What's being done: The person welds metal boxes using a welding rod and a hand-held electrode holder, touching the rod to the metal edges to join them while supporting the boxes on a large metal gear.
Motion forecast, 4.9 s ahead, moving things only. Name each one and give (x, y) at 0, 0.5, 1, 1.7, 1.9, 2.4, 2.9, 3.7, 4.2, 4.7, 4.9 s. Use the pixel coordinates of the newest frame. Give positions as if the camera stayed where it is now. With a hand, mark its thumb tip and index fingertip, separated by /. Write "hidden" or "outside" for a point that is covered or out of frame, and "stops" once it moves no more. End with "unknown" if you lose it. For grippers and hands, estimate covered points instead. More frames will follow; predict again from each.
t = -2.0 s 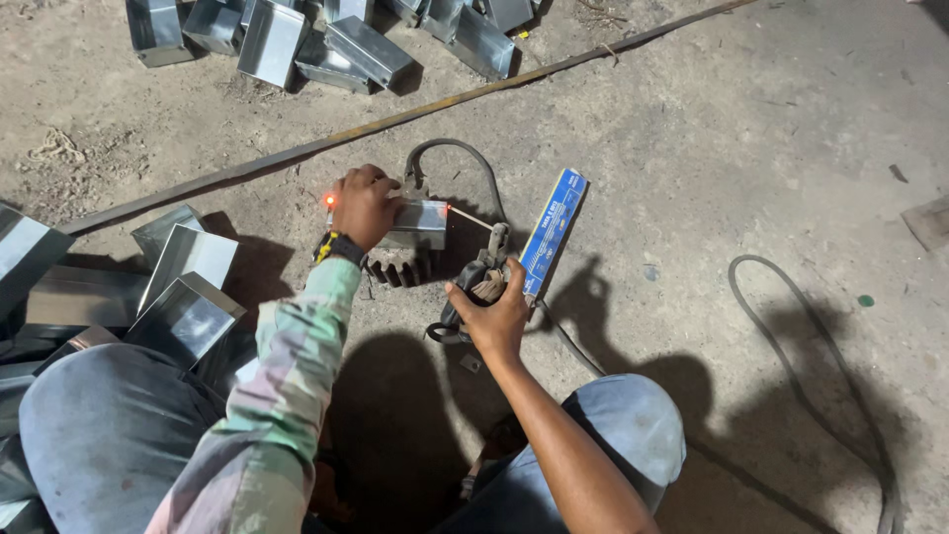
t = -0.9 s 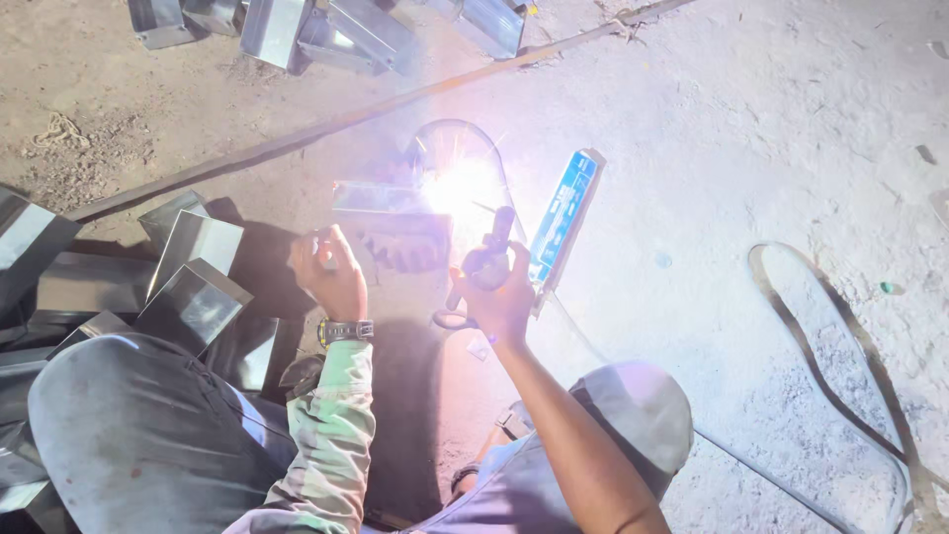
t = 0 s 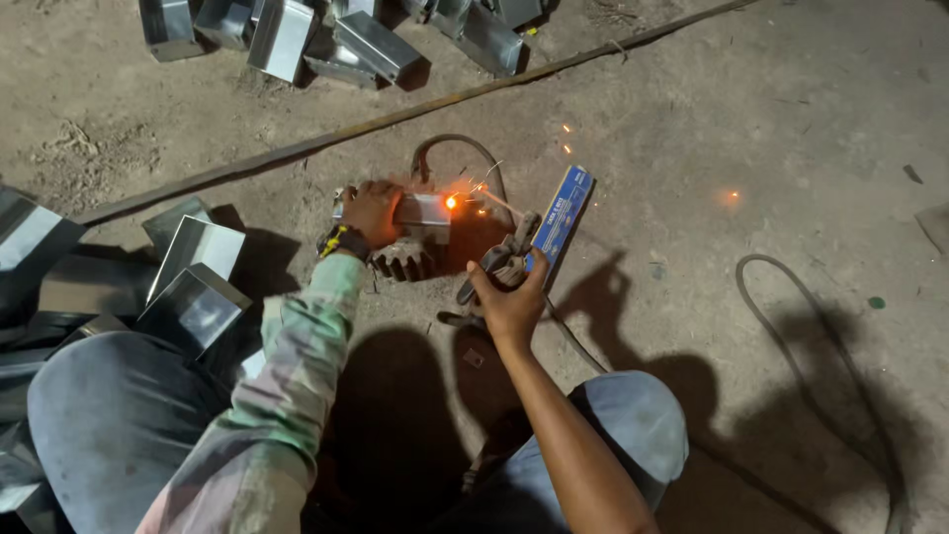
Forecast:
electrode holder with welding rod: (503, 261) (493, 260) (488, 257) (485, 264) (484, 263) (486, 265) (485, 265) (499, 266) (501, 272) (489, 275) (488, 275)
metal box with black printed logo: (394, 215) (399, 243) (400, 230) (395, 194) (395, 194) (395, 194) (395, 194) (396, 189) (403, 226) (404, 210) (404, 210)
left hand: (407, 220)/(400, 189) (411, 284)/(411, 270) (389, 197)/(392, 195) (336, 228)/(332, 231) (324, 243)/(315, 242) (325, 243)/(315, 239) (334, 239)/(330, 235) (379, 174)/(372, 159) (419, 201)/(420, 198) (322, 216)/(319, 209) (308, 217)/(301, 208)
right hand: (470, 265)/(530, 245) (459, 273)/(514, 249) (453, 274)/(511, 249) (453, 279)/(509, 249) (453, 278)/(509, 249) (454, 281)/(497, 250) (487, 285)/(496, 254) (467, 276)/(524, 254) (465, 284)/(521, 266) (454, 287)/(511, 265) (454, 288)/(510, 265)

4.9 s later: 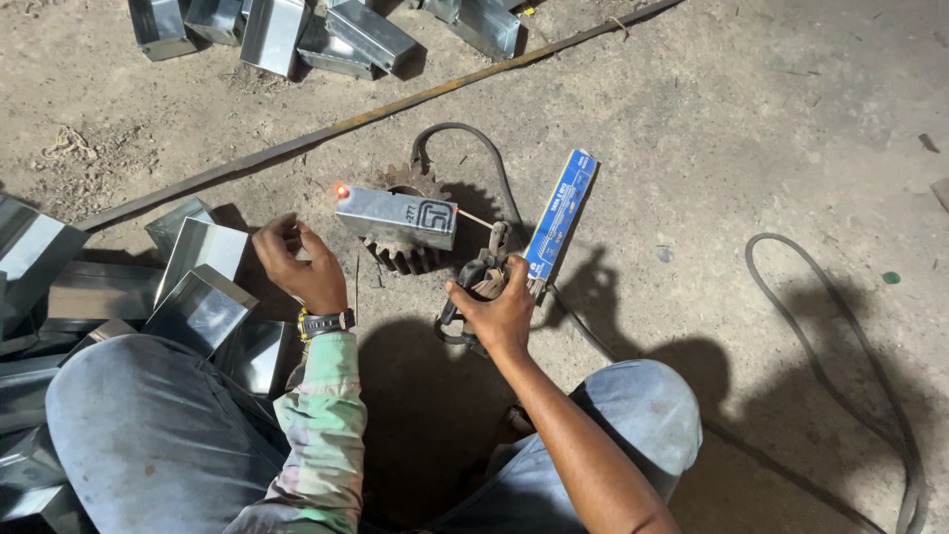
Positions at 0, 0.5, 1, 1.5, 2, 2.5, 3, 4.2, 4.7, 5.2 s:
electrode holder with welding rod: (485, 271) (482, 273) (481, 270) (515, 255) (524, 260) (520, 265) (509, 270) (483, 274) stops
metal box with black printed logo: (396, 217) (396, 217) (396, 217) (396, 223) (392, 226) (384, 92) outside hidden hidden hidden
open galvanized metal box: (200, 311) (200, 311) (200, 311) (200, 311) (200, 311) (200, 311) (210, 308) (394, 208) stops
left hand: (300, 229)/(292, 221) (299, 226)/(284, 215) (315, 222)/(302, 206) (404, 227)/(408, 186) (400, 187)/(405, 164) (269, 113)/(236, 72) (265, 300)/(258, 298) (314, 266)/(316, 268) stops
right hand: (452, 287)/(506, 260) (450, 288)/(490, 261) (448, 284)/(478, 255) (485, 259)/(535, 244) (503, 262)/(554, 259) (497, 261)/(550, 256) (485, 267)/(534, 252) (458, 292)/(504, 263) (458, 286)/(498, 261) (457, 289)/(493, 264)

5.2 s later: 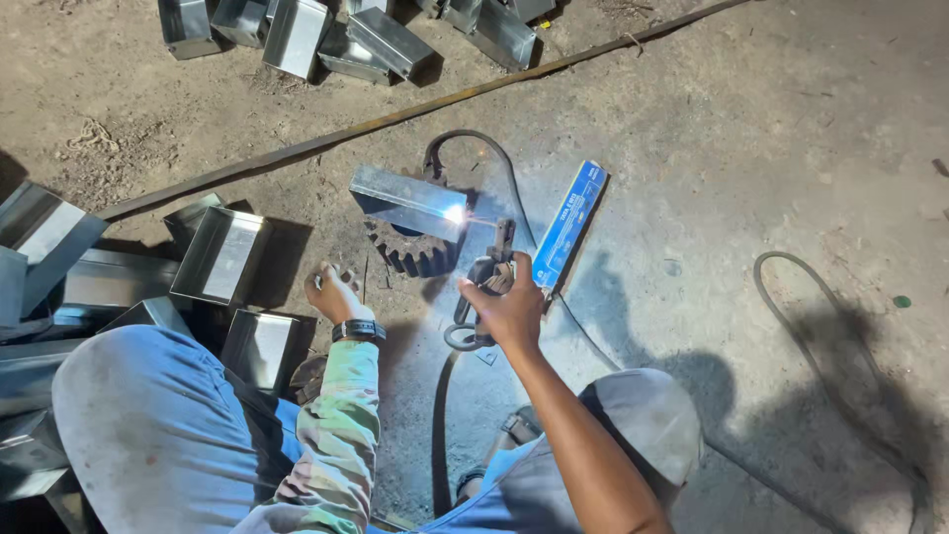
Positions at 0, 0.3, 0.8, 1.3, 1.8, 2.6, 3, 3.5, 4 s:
left hand: (322, 262)/(320, 264) (322, 265)/(323, 266) (327, 266)/(325, 266) (336, 260)/(337, 263) (378, 188)/(366, 193) (407, 189)/(405, 174) (318, 241)/(317, 237) (319, 241)/(317, 238) (320, 238)/(321, 256)
right hand: (464, 286)/(500, 262) (462, 283)/(498, 260) (464, 284)/(490, 255) (462, 275)/(490, 245) (461, 278)/(514, 253) (453, 285)/(510, 261) (448, 283)/(506, 255) (447, 287)/(498, 262) (442, 288)/(496, 255)

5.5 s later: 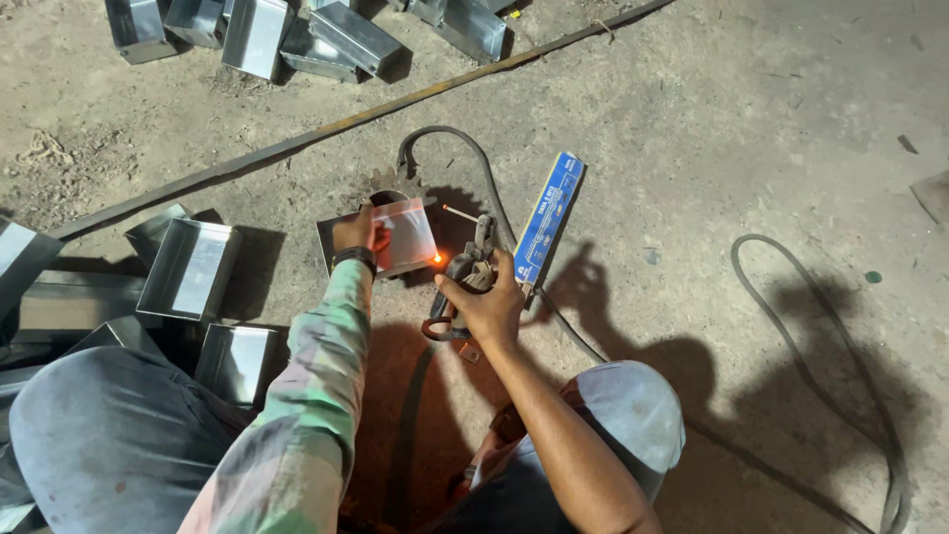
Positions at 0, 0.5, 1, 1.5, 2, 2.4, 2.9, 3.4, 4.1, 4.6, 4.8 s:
electrode holder with welding rod: (469, 266) (466, 264) (463, 267) (461, 267) (453, 265) (468, 251) (484, 250) (474, 257) (463, 260) stops
open galvanized metal box: (378, 240) (377, 204) (373, 197) (373, 197) (373, 197) (373, 197) (385, 194) (386, 215) (378, 211) stops
left hand: (371, 205)/(378, 222) (369, 195)/(367, 196) (295, 240)/(283, 239) (290, 245)/(276, 243) (296, 245)/(283, 243) (330, 220)/(323, 221) (377, 165)/(369, 155) (405, 195)/(402, 190) (304, 199)/(303, 202) (309, 204)/(305, 211) (315, 203)/(310, 206)
right hand: (439, 278)/(488, 250) (438, 283)/(487, 252) (435, 286)/(482, 250) (434, 289)/(467, 255) (426, 285)/(452, 254) (441, 268)/(486, 233) (452, 265)/(499, 252) (441, 271)/(492, 250) (433, 276)/(471, 258) (440, 273)/(449, 264) (433, 275)/(473, 254)

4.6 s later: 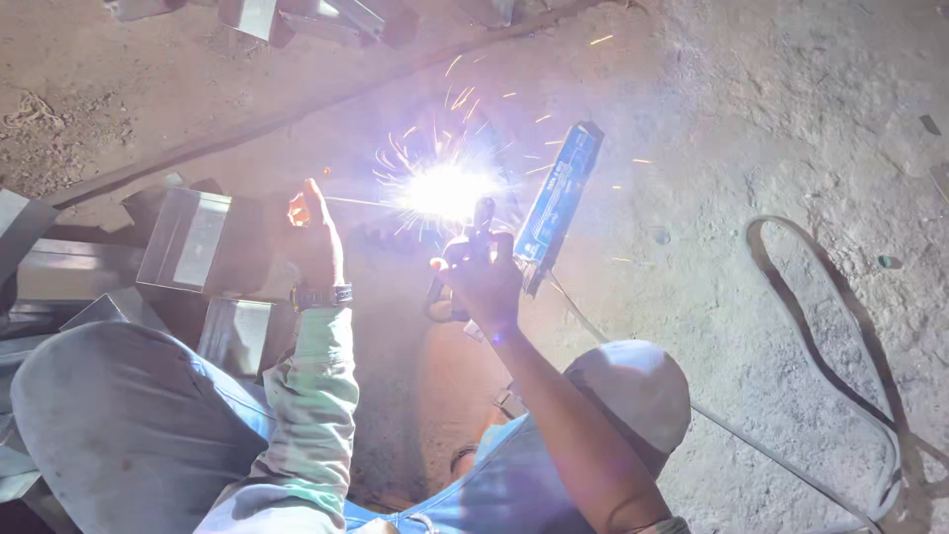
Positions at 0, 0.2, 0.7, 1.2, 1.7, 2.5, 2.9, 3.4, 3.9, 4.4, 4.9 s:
electrode holder with welding rod: (470, 248) (469, 247) (495, 235) (526, 237) (524, 235) (509, 240) (499, 246) (500, 230) (490, 227) stops
open galvanized metal box: (383, 196) (383, 196) (398, 196) (413, 233) (384, 131) outside outside outside outside hidden hidden
open galvanized metal box: (236, 335) (236, 335) (236, 335) hidden hidden (251, 318) (261, 255) (413, 163) stops
left hand: (312, 186)/(307, 193) (317, 185)/(313, 188) (394, 182)/(383, 153) (391, 225)/(402, 211) outside (296, 293)/(283, 306) (282, 248)/(280, 253) (377, 151)/(372, 144) (356, 192)/(348, 195) (325, 235)/(318, 234) (327, 233)/(317, 231)
right hand: (445, 261)/(454, 252) (438, 263)/(479, 242) (466, 236)/(512, 225) (506, 228)/(546, 228) (507, 230)/(545, 235) (489, 233)/(531, 225) (482, 233)/(526, 225) (476, 227)/(520, 222) (460, 237)/(505, 221) stops

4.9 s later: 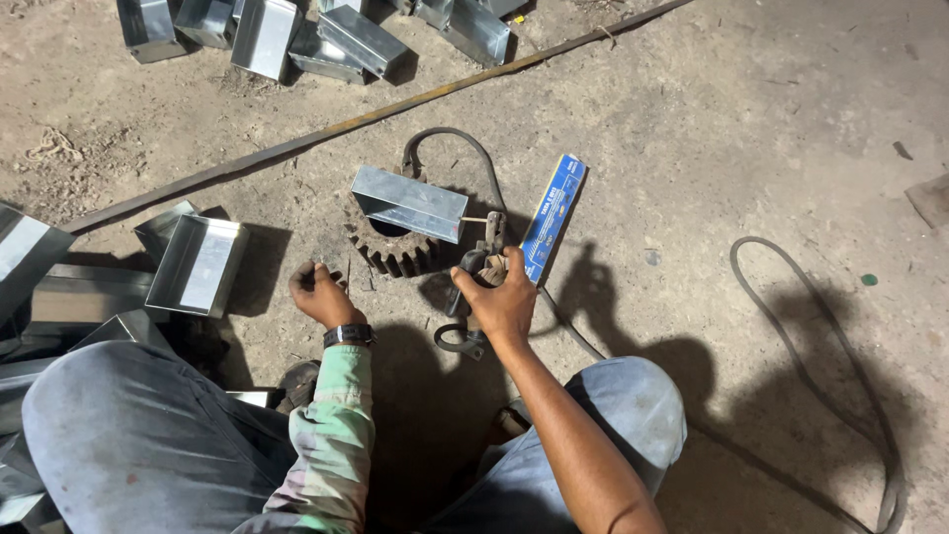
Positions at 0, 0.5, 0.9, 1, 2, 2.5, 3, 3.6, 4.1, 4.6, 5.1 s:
open galvanized metal box: (409, 205) (409, 205) (409, 205) (409, 205) (403, 226) (405, 220) (400, 221) stops
left hand: (319, 267)/(309, 264) (324, 265)/(311, 265) (325, 265)/(314, 265) (329, 263)/(319, 264) (423, 204)/(420, 198) (403, 211)/(399, 198) (325, 213)/(321, 215) (348, 223)/(347, 217) (411, 254)/(403, 221) (407, 253)/(401, 225) (404, 245)/(404, 224)
right hand: (454, 271)/(496, 254) (458, 272)/(484, 252) (454, 271)/(471, 253) (454, 272)/(481, 252) (455, 271)/(501, 256) (447, 275)/(495, 260) (444, 273)/(483, 256) (441, 282)/(486, 255) (495, 252)/(505, 251) (445, 277)/(498, 260) (442, 281)/(487, 261)

